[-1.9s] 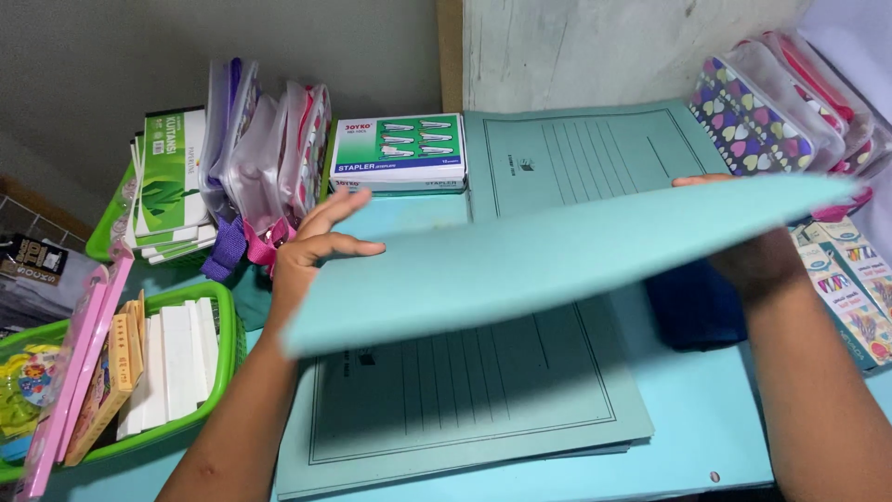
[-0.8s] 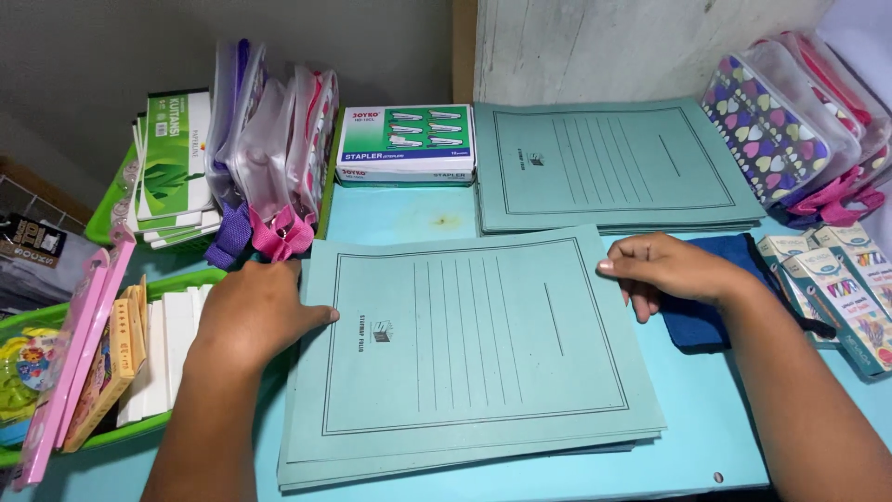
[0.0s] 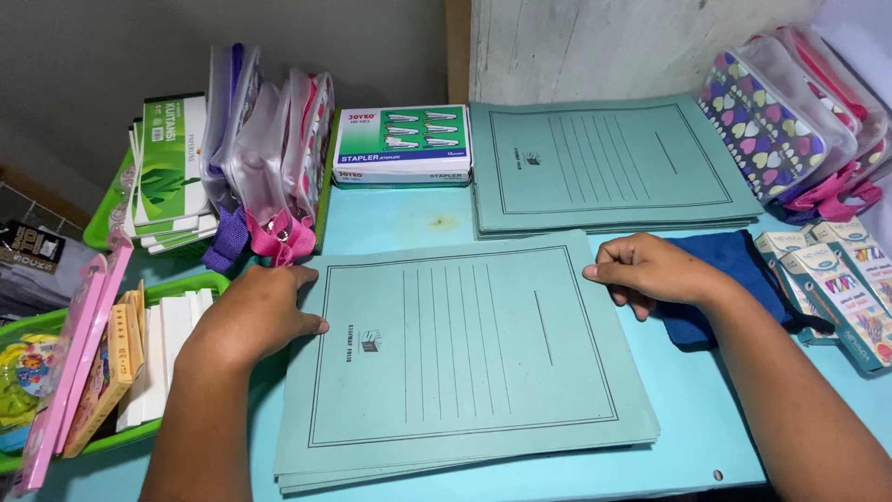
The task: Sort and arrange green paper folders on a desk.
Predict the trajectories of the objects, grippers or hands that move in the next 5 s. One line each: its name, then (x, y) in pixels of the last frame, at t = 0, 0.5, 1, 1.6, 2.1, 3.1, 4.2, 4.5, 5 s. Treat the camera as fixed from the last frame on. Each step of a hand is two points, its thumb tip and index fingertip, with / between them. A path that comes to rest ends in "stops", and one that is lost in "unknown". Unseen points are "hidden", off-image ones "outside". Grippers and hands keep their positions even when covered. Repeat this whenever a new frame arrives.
green paper folder: (606, 160) (606, 160) (606, 160) (609, 146) (616, 148) (626, 161) (513, 329) (513, 330) (522, 329)
left hand: (321, 334)/(309, 277) (404, 329)/(394, 307) (507, 236)/(511, 195) (485, 211)/(502, 191) (495, 204)/(498, 193) (482, 195)/(494, 182) (406, 448)/(412, 387) (414, 473)/(427, 409) (424, 404)/(419, 400)
right hand: (584, 269)/(615, 289) (609, 222)/(625, 244) (589, 233)/(610, 245) (582, 237)/(602, 248) (592, 220)/(608, 192) (677, 183)/(630, 173) (629, 212)/(616, 208) stops

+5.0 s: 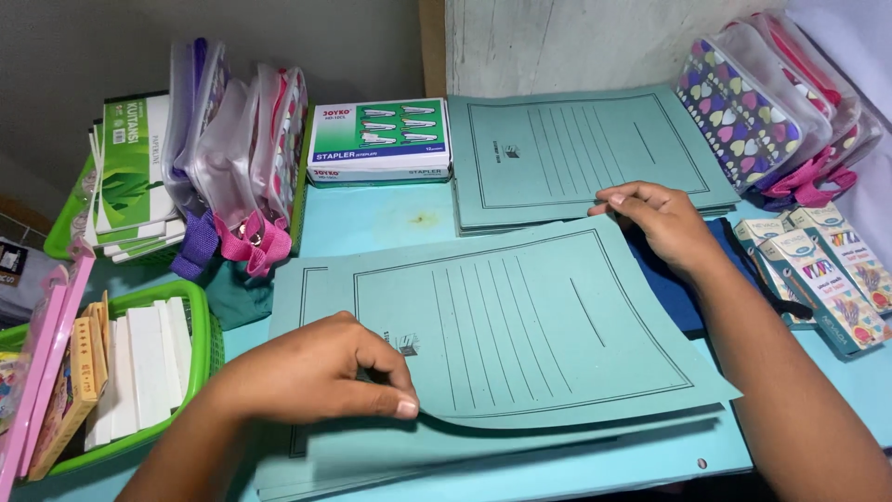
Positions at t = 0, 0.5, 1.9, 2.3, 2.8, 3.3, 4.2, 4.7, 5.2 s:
green paper folder: (509, 329) (493, 308) (497, 309) (497, 310) (497, 310) (509, 337) (494, 348) (451, 343) (451, 344)
left hand: (410, 412)/(406, 407) (312, 214)/(298, 209) (325, 227)/(305, 220) (326, 227)/(306, 220) (324, 228)/(307, 221) (289, 279)/(375, 287) (346, 333)/(276, 289) (312, 327)/(279, 277) (312, 329)/(289, 301)
right hand: (613, 197)/(597, 198) (634, 191)/(617, 197) (636, 179)/(619, 212) (635, 179)/(618, 214) (636, 178)/(618, 213) (629, 179)/(603, 197) (597, 251)/(612, 251) (569, 254)/(583, 249) (569, 255)/(581, 248)

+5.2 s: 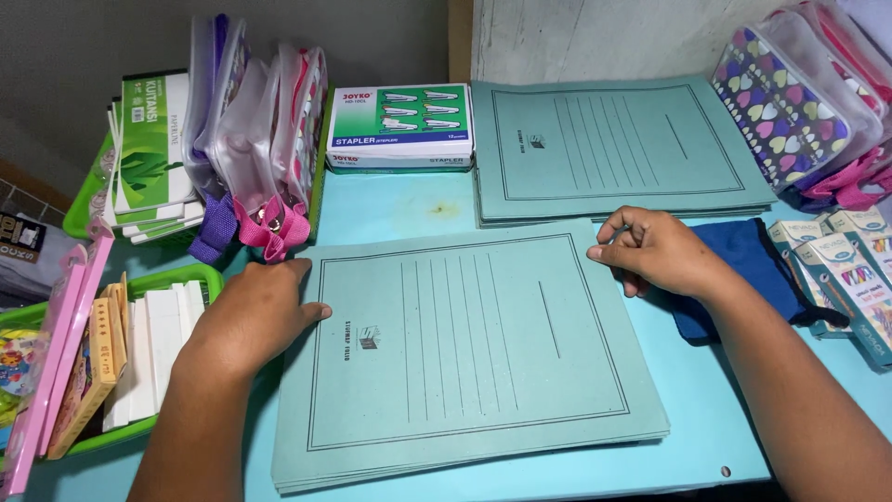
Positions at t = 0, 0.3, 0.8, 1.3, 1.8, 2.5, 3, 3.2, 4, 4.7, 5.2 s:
green paper folder: (613, 141) (613, 141) (613, 141) (613, 141) (613, 141) (613, 141) (613, 141) (609, 132) (646, 105) (631, 99) (665, 105)
left hand: (327, 316)/(304, 287) (327, 312)/(297, 281) (384, 287)/(348, 284) (501, 221)/(504, 191) (525, 218)/(522, 188) (521, 215)/(519, 188) (523, 215)/(520, 185) (521, 212)/(524, 192) (519, 132)/(521, 117) (504, 127)/(513, 114) (525, 147)/(545, 124)
right hand: (589, 252)/(601, 244) (591, 250)/(603, 247) (607, 204)/(625, 252) (597, 214)/(610, 242) (593, 215)/(618, 250) (613, 226)/(611, 244) (597, 213)/(619, 249) (592, 213)/(616, 248) (637, 189)/(598, 173) (645, 194)/(610, 164) (705, 149)/(654, 150)

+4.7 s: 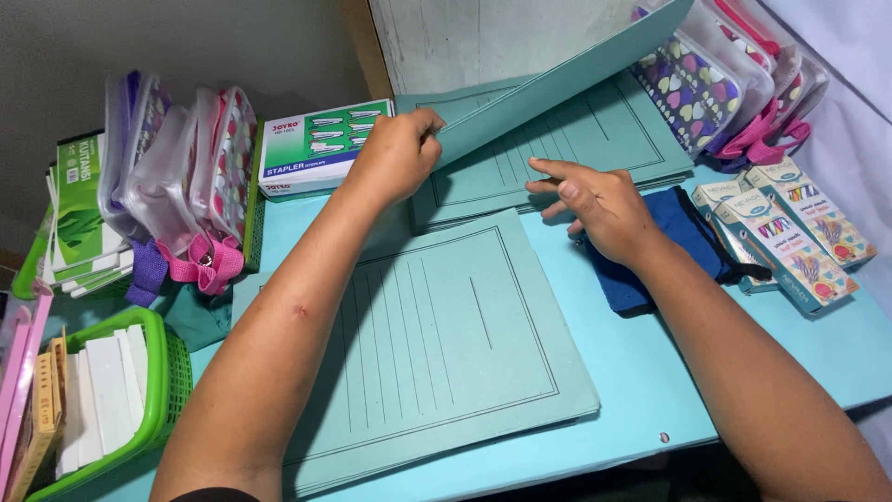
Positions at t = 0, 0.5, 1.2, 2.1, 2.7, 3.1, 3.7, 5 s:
green paper folder: (544, 95) (565, 97) (514, 312) (549, 148) (519, 128) (522, 130) (557, 192) (458, 298)
left hand: (431, 138)/(439, 124) (447, 155)/(462, 130) (379, 451)/(398, 417) (437, 189)/(442, 176) (451, 214)/(459, 205) (464, 211)/(457, 191) (385, 278)/(399, 256) (264, 171)/(249, 166)
right hand: (561, 184)/(537, 159) (620, 132)/(580, 139) (652, 121)/(566, 165) (702, 94)/(694, 68) (548, 193)/(545, 171) (572, 161)/(570, 153) (587, 171)/(567, 186) (616, 127)/(568, 167)

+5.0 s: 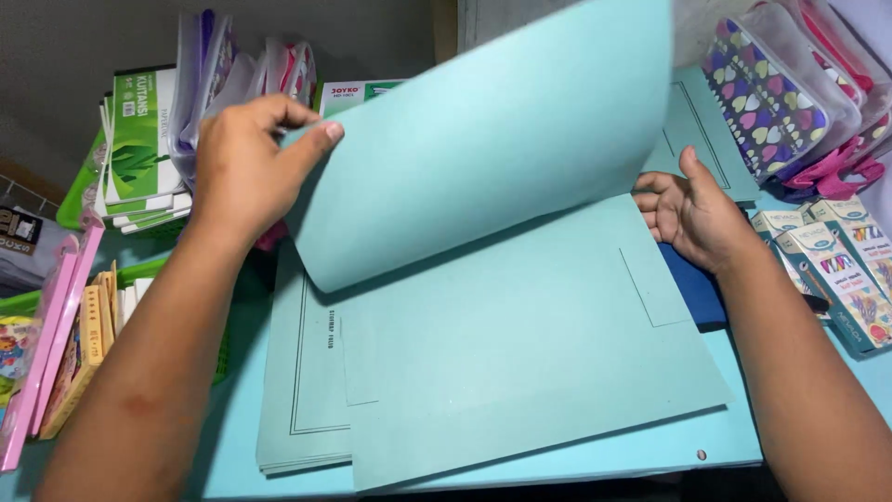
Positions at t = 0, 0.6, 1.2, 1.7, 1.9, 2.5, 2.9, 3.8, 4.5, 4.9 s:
green paper folder: (509, 293) (518, 305) (468, 328) (449, 325) stops
green paper folder: (697, 132) (697, 132) (697, 132) (697, 132) (697, 132) (697, 132) (697, 132) (599, 134) (644, 187) (517, 306)
left hand: (335, 133)/(318, 126) (369, 376)/(380, 362) (329, 321)/(282, 262) (305, 319)/(288, 261) (307, 314)/(285, 264) (305, 316)/(289, 268) (430, 321)/(431, 280) (488, 180)/(493, 172) (448, 202)/(464, 188) (359, 430)/(369, 410)
right hand: (690, 144)/(626, 177) (673, 152)/(607, 190) (582, 244)/(579, 213) (577, 239)/(566, 205) (577, 241)/(562, 211) (568, 235)/(566, 214) (598, 210)/(595, 204) (612, 207)/(608, 201) (652, 179)/(627, 173) (655, 168)/(624, 189)

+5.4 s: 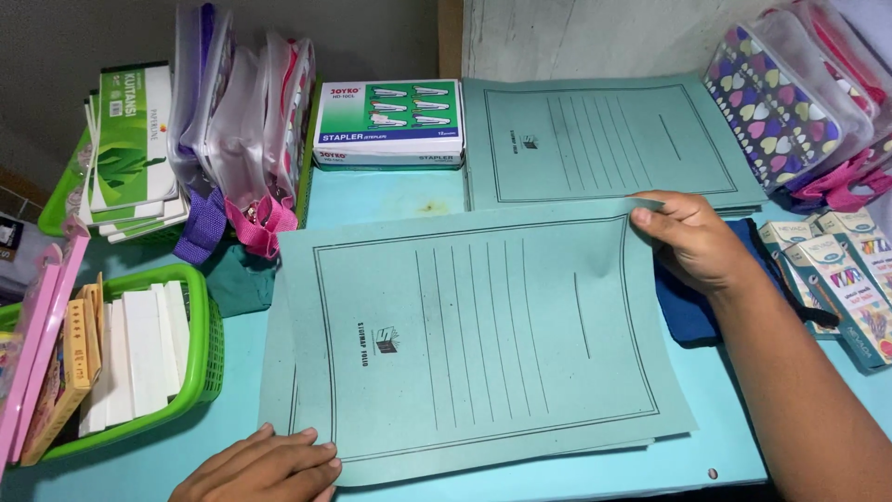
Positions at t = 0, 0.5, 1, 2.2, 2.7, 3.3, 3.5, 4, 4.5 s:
green paper folder: (482, 335) (492, 328) (499, 320) (480, 322) (474, 337) (468, 340) (463, 344) (465, 342) (456, 349)
left hand: (340, 480)/(344, 460) (325, 475)/(329, 460) (266, 276)/(267, 274) (316, 206)/(337, 229) (358, 289)/(336, 235) (324, 286)/(284, 263) (323, 285)/(292, 262) (325, 288)/(300, 270) (441, 279)/(422, 260)
right hand: (636, 216)/(616, 212) (641, 205)/(621, 205) (678, 165)/(594, 190) (601, 232)/(585, 210) (585, 243)/(591, 195) (588, 245)/(587, 214) (584, 247)/(580, 219) (582, 242)/(576, 220) (599, 217)/(596, 209)

